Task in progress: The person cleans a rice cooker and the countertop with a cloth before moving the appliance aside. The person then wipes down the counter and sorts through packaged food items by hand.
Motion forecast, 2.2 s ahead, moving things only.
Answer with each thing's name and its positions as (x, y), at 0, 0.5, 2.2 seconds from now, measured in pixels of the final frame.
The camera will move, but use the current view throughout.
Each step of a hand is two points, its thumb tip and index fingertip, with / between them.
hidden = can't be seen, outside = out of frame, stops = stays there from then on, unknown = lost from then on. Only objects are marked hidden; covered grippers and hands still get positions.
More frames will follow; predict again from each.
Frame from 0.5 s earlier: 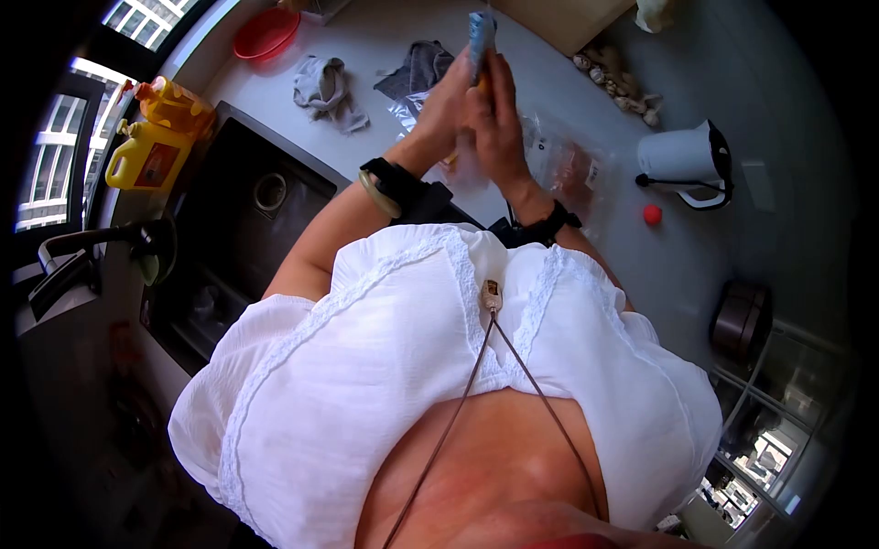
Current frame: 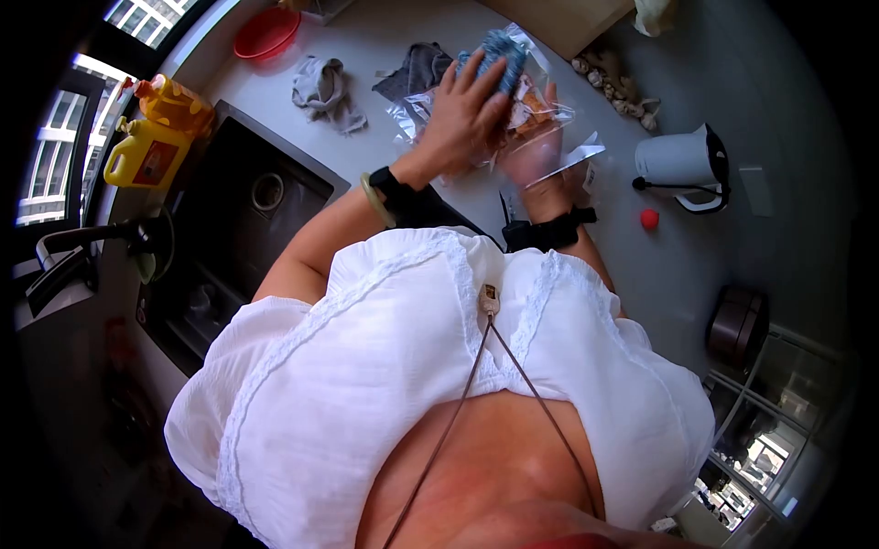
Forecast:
blue cleaning cloth: (497, 58) (406, 78) (340, 86)
clear packet of orange snack sticks: (525, 113) (499, 109) (527, 143)
left hand: (509, 120)/(523, 87) (401, 43)/(398, 44) (526, 130)/(526, 135)
right hand: (555, 89)/(507, 67) (563, 95)/(492, 76) (550, 166)/(557, 172)

